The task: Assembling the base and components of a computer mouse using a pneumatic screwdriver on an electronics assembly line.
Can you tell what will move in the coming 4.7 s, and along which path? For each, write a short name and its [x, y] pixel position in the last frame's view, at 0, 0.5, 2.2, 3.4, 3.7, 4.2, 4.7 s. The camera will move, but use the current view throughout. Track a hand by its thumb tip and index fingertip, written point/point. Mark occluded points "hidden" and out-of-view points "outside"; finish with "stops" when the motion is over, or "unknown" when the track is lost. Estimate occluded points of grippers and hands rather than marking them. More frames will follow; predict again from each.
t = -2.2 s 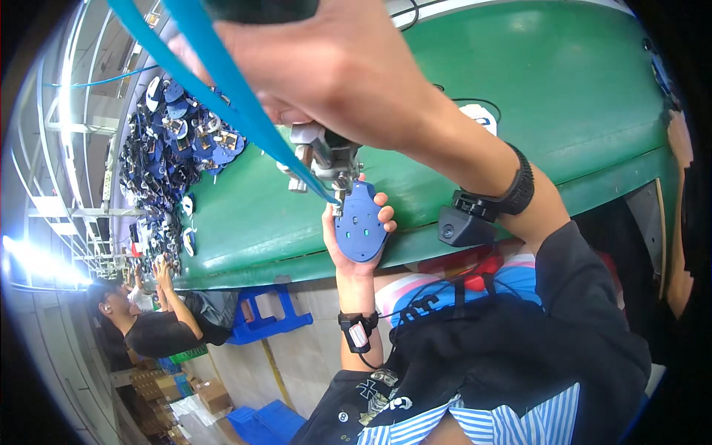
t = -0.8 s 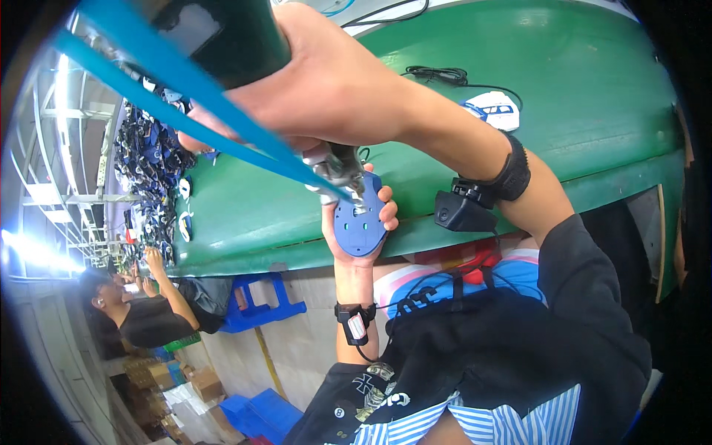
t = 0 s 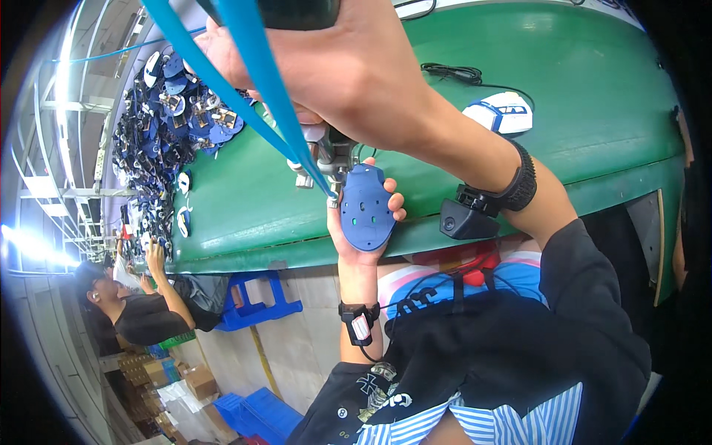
green pneumatic screwdriver with blue hoses: [303, 106] [288, 93] [272, 135] [264, 235] [264, 218] [266, 238] [212, 250]
blue and white wired mouse: [366, 208] [352, 214] [333, 214] [322, 221] [317, 226] [327, 219] [328, 222]
left hand: [333, 184]/[370, 161] [335, 183]/[368, 156] [316, 186]/[337, 158] [304, 193]/[322, 163] [302, 195]/[323, 166] [306, 188]/[325, 160] [319, 191]/[326, 165]
right hand: [202, 58]/[230, 71] [214, 73]/[238, 77] unknown

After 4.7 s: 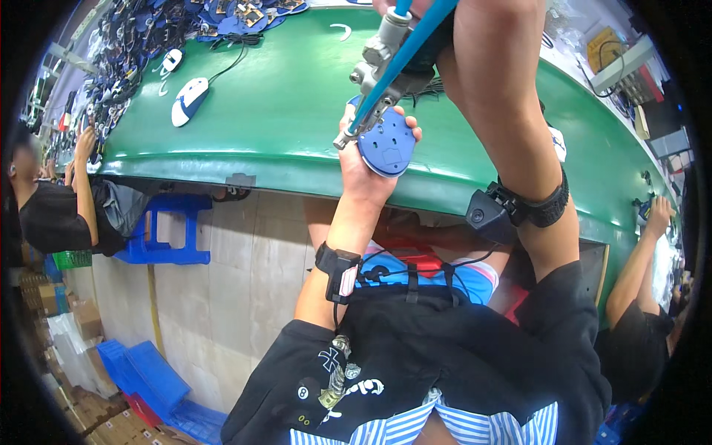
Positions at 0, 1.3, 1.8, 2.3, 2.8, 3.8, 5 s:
green pneumatic screwdriver with blue hoses: [403, 39] [535, 31] [601, 88] [623, 115] [653, 149] [645, 109] [583, 81]
blue and white wired mouse: [383, 138] [433, 140] [433, 140] [433, 140] [433, 140] [421, 123] [418, 158]
left hand: [353, 115]/[378, 94] [403, 106]/[403, 99] [417, 146]/[413, 128] [414, 147]/[426, 150] [411, 149]/[429, 154] [406, 90]/[404, 87] [381, 113]/[429, 114]

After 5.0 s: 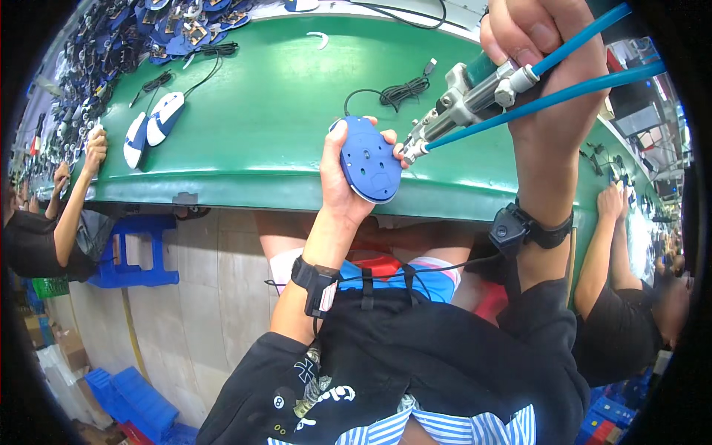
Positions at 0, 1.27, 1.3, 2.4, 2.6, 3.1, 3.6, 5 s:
green pneumatic screwdriver with blue hoses: [495, 80] [493, 91] [490, 84] [486, 71] [482, 71] [475, 70] [611, 93] [638, 221]
blue and white wired mouse: [368, 159] [366, 161] [365, 157] [354, 152] [351, 152] [342, 154] [340, 156] [366, 106]
left hand: [334, 122]/[377, 119] [338, 125]/[377, 122] [339, 124]/[378, 120] [332, 120]/[369, 118] [330, 120]/[367, 119] [324, 121]/[364, 118] [323, 118]/[363, 117] [389, 74]/[375, 73]

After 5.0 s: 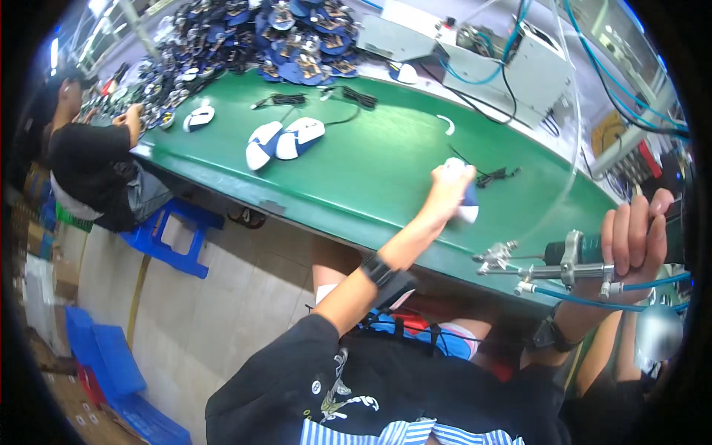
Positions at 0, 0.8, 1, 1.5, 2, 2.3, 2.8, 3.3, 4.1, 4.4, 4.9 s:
green pneumatic screwdriver with blue hoses: [587, 254] [595, 245] [590, 243] [602, 239] [476, 67] [448, 76] [441, 86] [449, 74] [426, 85] [439, 91] [423, 108]
blue and white wired mouse: [463, 191] [500, 156] [500, 156] [500, 156] [500, 156] [500, 156] hidden hidden hidden hidden hidden
blue and white wired mouse: [264, 145] [301, 138] [378, 154] [361, 162] [389, 183] [381, 183] stops
blue and white wired mouse: [300, 137] [349, 134] [423, 152] [454, 171] stops
left hand: [475, 172]/[463, 167] [333, 159]/[325, 127] [398, 177]/[393, 144] [367, 151]/[365, 147] [358, 152]/[397, 161] [359, 154]/[396, 165] [359, 154]/[398, 166] [355, 154]/[395, 164] [360, 154]/[399, 166] [354, 155]/[392, 161] [354, 155]/[391, 161]
right hand: [662, 216]/[655, 209] [623, 204]/[615, 198] [624, 201]/[616, 193] [622, 197]/[612, 182] outside/[463, 10] [442, 11]/[445, 33] [438, 28]/[441, 52] outside/[461, 24] [434, 17]/[424, 28] outside/[449, 18] [428, 25]/[418, 44]

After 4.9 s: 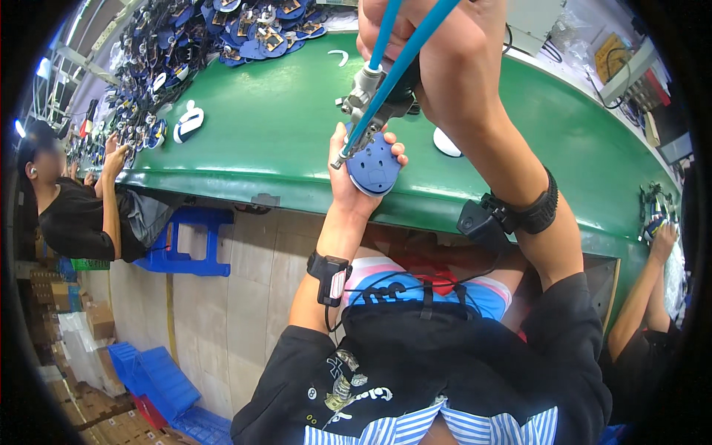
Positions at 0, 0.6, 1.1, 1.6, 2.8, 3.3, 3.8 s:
green pneumatic screwdriver with blue hoses: [389, 76] [464, 58] [452, 80] [491, 72] [632, 138] [663, 181] [617, 120]
blue and white wired mouse: [372, 159] [370, 156] [371, 156] [374, 154] [406, 116] [463, 127] [463, 127]
blue and white wired mouse: [452, 138] [452, 138] [452, 138] [452, 138] [452, 138] [518, 151] [505, 184]
left hand: [339, 127]/[382, 123] [331, 123]/[374, 118] [330, 123]/[377, 119] [337, 124]/[366, 115] [404, 94]/[377, 75] [494, 159]/[490, 126] [454, 146]/[481, 151]
right hand: outside outside outside/[437, 12] outside unknown

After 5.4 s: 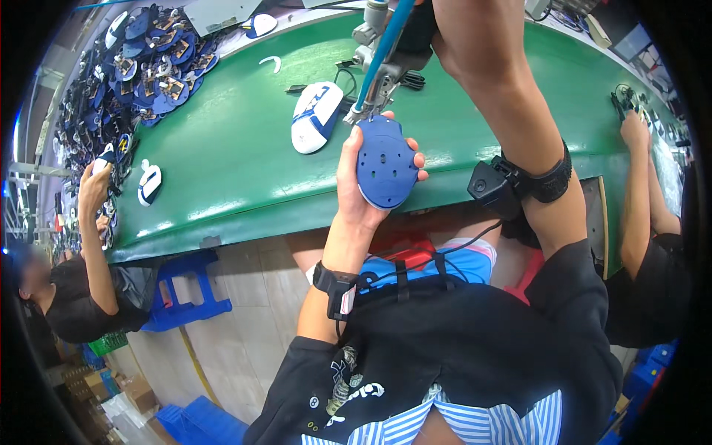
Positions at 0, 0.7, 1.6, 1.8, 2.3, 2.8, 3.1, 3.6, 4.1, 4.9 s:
green pneumatic screwdriver with blue hoses: [400, 28] [436, 66] [505, 83] [514, 86] [474, 97] [471, 121] [469, 139] [464, 171] [630, 125] [444, 40]
blue and white wired mouse: [385, 162] [393, 162] [380, 162] [384, 161] [382, 160] [381, 166] [383, 161] [386, 163] [420, 91] [461, 157]
left hand: [351, 128]/[391, 116] [353, 132]/[386, 113] [338, 126]/[378, 114] [332, 128]/[374, 112] [333, 127]/[373, 113] [334, 129]/[375, 113] [329, 126]/[372, 111] [334, 121]/[371, 108] [445, 86]/[417, 64] [394, 163]/[382, 163]

